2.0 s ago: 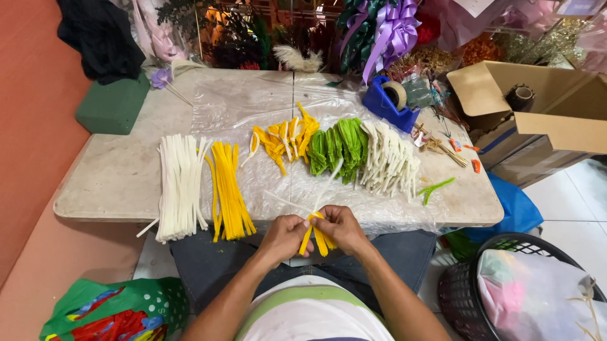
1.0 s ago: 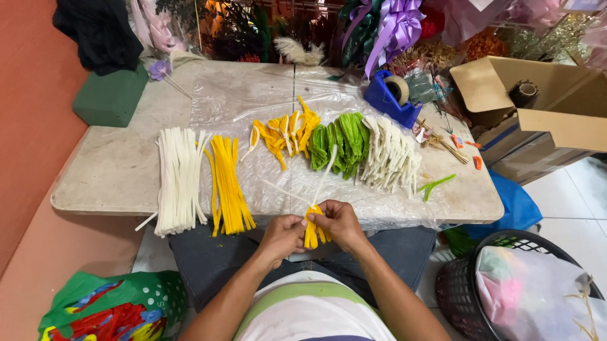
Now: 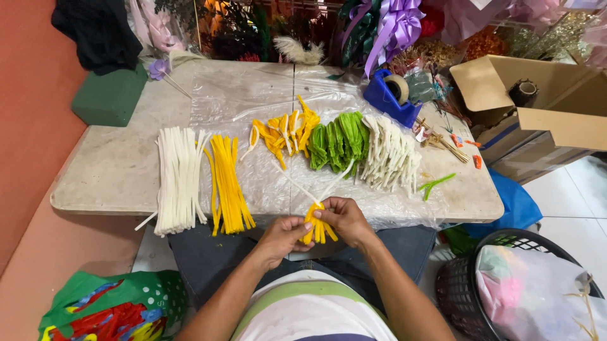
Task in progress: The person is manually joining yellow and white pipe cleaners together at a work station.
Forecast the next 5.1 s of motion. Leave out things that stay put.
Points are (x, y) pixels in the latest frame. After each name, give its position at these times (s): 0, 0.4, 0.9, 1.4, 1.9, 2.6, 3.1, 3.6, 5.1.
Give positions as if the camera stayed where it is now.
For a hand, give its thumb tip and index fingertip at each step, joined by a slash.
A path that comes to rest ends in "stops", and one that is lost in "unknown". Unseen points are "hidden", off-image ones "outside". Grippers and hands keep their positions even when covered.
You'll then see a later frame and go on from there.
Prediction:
yellow and white pipe cleaner petal: (316, 221) (312, 220) (315, 229) (316, 227) (318, 225) (313, 218) (305, 206) (300, 204) (305, 202)
left hand: (312, 223)/(314, 228) (315, 225)/(313, 228) (312, 233)/(312, 238) (315, 229)/(313, 220) (312, 232)/(312, 233) (314, 227)/(314, 229) (307, 214)/(307, 216) stops
right hand: (311, 212)/(315, 213) (308, 212)/(313, 211) (312, 212)/(317, 223) (310, 217)/(317, 221) (312, 219)/(320, 222) (309, 216)/(314, 218) (309, 219)/(310, 218) (305, 218)/(308, 217) (315, 198)/(312, 191)

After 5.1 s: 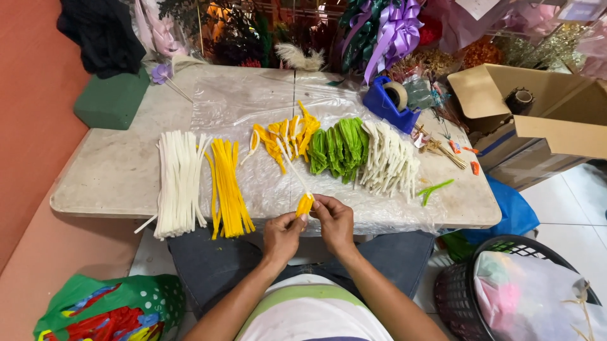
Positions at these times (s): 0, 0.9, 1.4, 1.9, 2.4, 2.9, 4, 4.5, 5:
yellow and white pipe cleaner petal: (304, 206) (304, 204) (307, 213) (301, 221) (302, 220) (300, 217) (305, 210) stops
left hand: (304, 216)/(305, 216) (308, 211)/(309, 213) (304, 214)/(305, 212) (297, 207)/(296, 213) (299, 205)/(297, 209) (298, 201)/(298, 205) (302, 215)/(296, 210) (306, 219)/(300, 215) (313, 216)/(306, 214)
right hand: (315, 202)/(311, 195) (311, 204)/(310, 199) (311, 210)/(312, 210) (306, 214)/(304, 212) (307, 218)/(304, 219) (304, 220)/(302, 222) (309, 212)/(307, 217) (308, 211)/(306, 214) (307, 214)/(305, 210)

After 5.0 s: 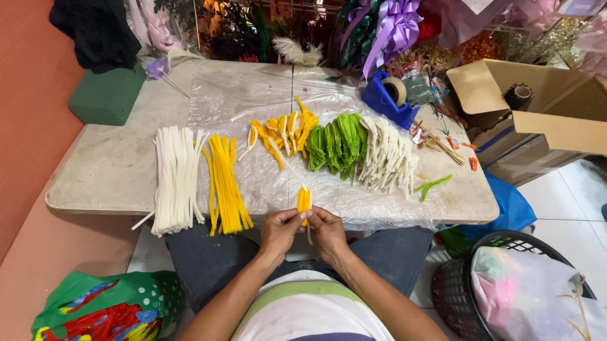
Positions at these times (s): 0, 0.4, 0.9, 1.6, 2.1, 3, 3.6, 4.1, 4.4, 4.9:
left hand: (311, 212)/(304, 210) (308, 211)/(303, 210) (310, 210)/(305, 210) (298, 208)/(302, 209) (301, 208)/(301, 209) (303, 214)/(304, 215) (308, 223)/(308, 220) (312, 224)/(311, 222) (306, 219)/(306, 219) (307, 214)/(306, 214)
right hand: (306, 210)/(303, 206) (307, 211)/(307, 210) (308, 211)/(310, 210) (304, 215)/(301, 210) (305, 208)/(306, 209) (311, 205)/(312, 209) (309, 205)/(310, 209) (312, 206)/(313, 207) (317, 202)/(313, 201) (311, 208)/(309, 205)

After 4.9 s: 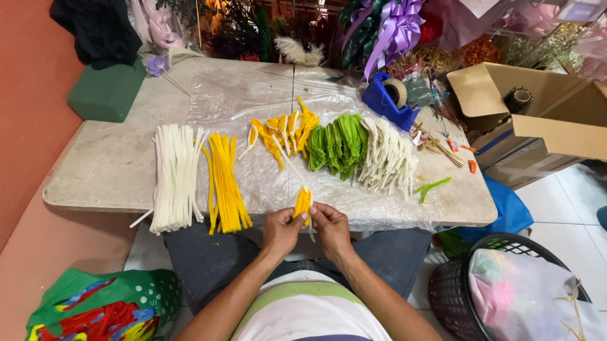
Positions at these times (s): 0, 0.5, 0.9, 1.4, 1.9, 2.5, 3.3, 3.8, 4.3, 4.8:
left hand: (307, 214)/(306, 213) (306, 209)/(304, 210) (304, 208)/(302, 210) (306, 208)/(305, 213) (306, 210)/(307, 209) (294, 199)/(298, 198) (311, 210)/(309, 211) (303, 206)/(305, 210) (311, 209)/(313, 217) (297, 199)/(301, 189)
right hand: (312, 208)/(310, 205) (307, 211)/(309, 207) (306, 212)/(306, 211) (309, 212)/(308, 210) (307, 213)/(310, 211) (308, 217)/(311, 215) (308, 213)/(309, 212) (307, 213)/(306, 213) (309, 216)/(304, 223) (308, 224)/(310, 234)

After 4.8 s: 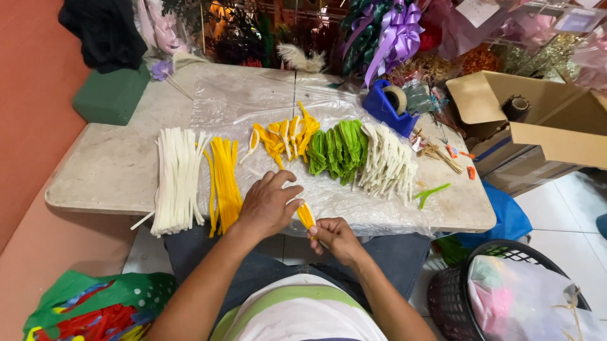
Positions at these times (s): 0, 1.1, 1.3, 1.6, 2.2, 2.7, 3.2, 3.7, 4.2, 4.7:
yellow and white pipe cleaner petal: (305, 216) (311, 206) (311, 205) (308, 204) (307, 225) (313, 217) (309, 216) (307, 218) (307, 214) (311, 220)
left hand: (298, 202)/(302, 192) (311, 216)/(309, 208) (310, 214)/(308, 208) (311, 213)/(309, 209) (308, 231)/(309, 228) (305, 220)/(310, 218) (297, 216)/(303, 217) (297, 221)/(302, 222) (306, 219)/(308, 216) (305, 228)/(308, 220)
right hand: (309, 228)/(310, 237) (312, 216)/(311, 229) (310, 212)/(310, 229) (310, 214)/(310, 226) (309, 224)/(316, 237) (320, 219)/(317, 221) (316, 221)/(314, 219) (309, 221)/(308, 223) (309, 218)/(306, 222) (311, 227)/(309, 226)

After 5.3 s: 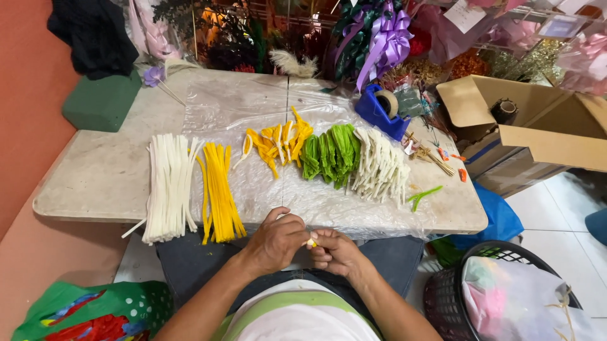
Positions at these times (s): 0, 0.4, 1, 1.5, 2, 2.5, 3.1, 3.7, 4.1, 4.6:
yellow and white pipe cleaner petal: (311, 243) (296, 208) (307, 220) (309, 226) (315, 228) (306, 218) (301, 226) stops
left hand: (307, 240)/(307, 243) (302, 215)/(300, 216) (308, 226)/(305, 222) (307, 242)/(306, 235) (310, 249)/(311, 243) (301, 221)/(300, 225) (295, 207)/(299, 216) (293, 203)/(297, 212) (299, 201)/(295, 210) (299, 201)/(295, 212)
right hand: (310, 236)/(310, 244) (311, 220)/(309, 227) (314, 212)/(312, 216) (313, 212)/(313, 217) (319, 212)/(317, 217) (304, 225)/(303, 221) (306, 220)/(306, 225) (296, 235)/(297, 231) (299, 236)/(299, 234) (294, 238)/(294, 232)

